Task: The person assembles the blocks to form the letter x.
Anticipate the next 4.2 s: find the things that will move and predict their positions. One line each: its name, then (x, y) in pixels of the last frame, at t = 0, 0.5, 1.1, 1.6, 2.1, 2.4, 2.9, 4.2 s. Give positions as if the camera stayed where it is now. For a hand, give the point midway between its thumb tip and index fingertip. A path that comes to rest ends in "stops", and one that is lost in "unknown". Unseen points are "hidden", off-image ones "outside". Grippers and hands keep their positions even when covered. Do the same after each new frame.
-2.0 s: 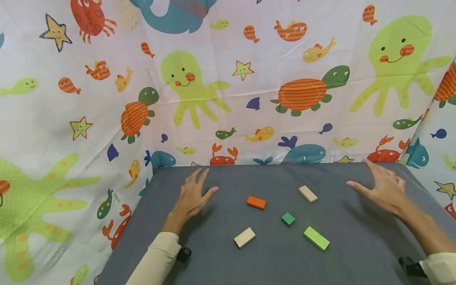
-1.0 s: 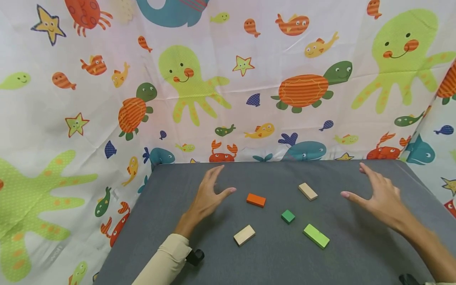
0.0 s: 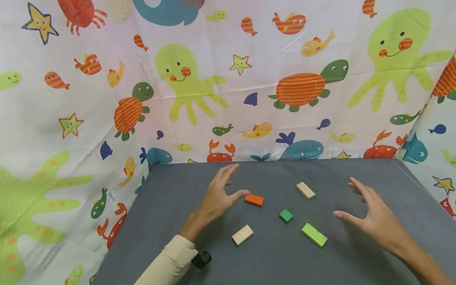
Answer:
left hand: (245, 178) (255, 185) (266, 195) (271, 202) (278, 206) (280, 208) (285, 212) (288, 216)
right hand: (341, 192) (339, 202) (334, 212) (326, 220) (322, 223) (321, 224) (320, 224) (317, 232)

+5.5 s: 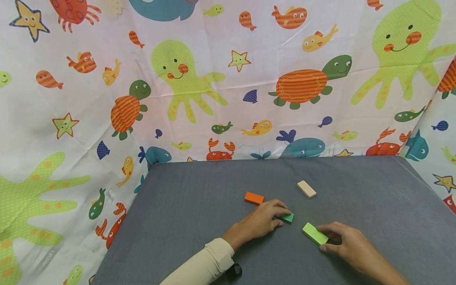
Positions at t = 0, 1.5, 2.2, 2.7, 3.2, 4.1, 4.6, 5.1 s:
long lime green block: (315, 234) (318, 233) (317, 228) (313, 225) stops
right hand: (317, 238) (320, 236) (320, 231) (316, 228) stops

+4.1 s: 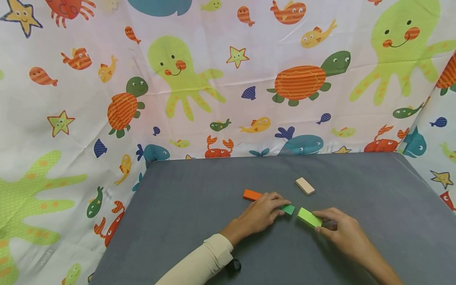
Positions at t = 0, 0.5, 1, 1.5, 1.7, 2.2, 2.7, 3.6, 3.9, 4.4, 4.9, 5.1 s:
small dark green block: (288, 209) (291, 209) (293, 211) (294, 213) (295, 213) (296, 214) (297, 216) stops
long lime green block: (310, 219) (310, 219) (309, 220) (311, 221) (310, 222) (311, 224) (312, 226) stops
left hand: (289, 207) (291, 206) (293, 208) (294, 210) (294, 210) (297, 211) (297, 214) (298, 216) (298, 216) (298, 215) (287, 210) (281, 209)
right hand: (313, 222) (313, 222) (313, 223) (314, 225) (314, 225) (315, 227) (315, 230) (315, 231) (315, 231) (314, 229) stops

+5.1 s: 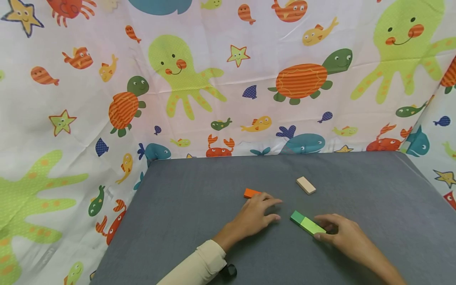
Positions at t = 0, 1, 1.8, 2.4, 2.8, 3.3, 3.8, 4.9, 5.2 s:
left hand: (282, 209) (255, 219) (248, 227) (247, 228) stops
right hand: (314, 226) (312, 220) (305, 215) (302, 215) stops

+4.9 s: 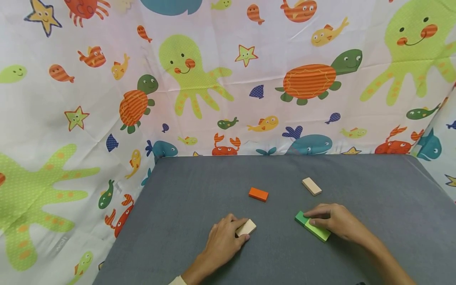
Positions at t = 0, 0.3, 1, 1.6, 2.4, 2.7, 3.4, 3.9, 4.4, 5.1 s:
plain wooden block: (246, 229) (245, 227) (252, 227) (265, 229) (279, 228) (282, 227) (289, 227) (291, 227) stops
left hand: (250, 227) (248, 226) (256, 225) (269, 226) (284, 226) (286, 225) (293, 224) (294, 225) stops

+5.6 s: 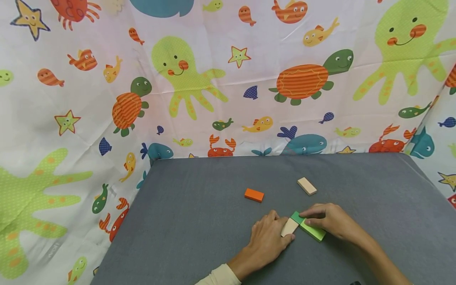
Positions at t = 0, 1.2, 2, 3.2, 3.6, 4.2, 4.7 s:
left hand: (292, 226) (295, 223) (307, 231) (304, 234) stops
right hand: (301, 219) (301, 216) (303, 214) (304, 210) (307, 204) (315, 184) (314, 179)

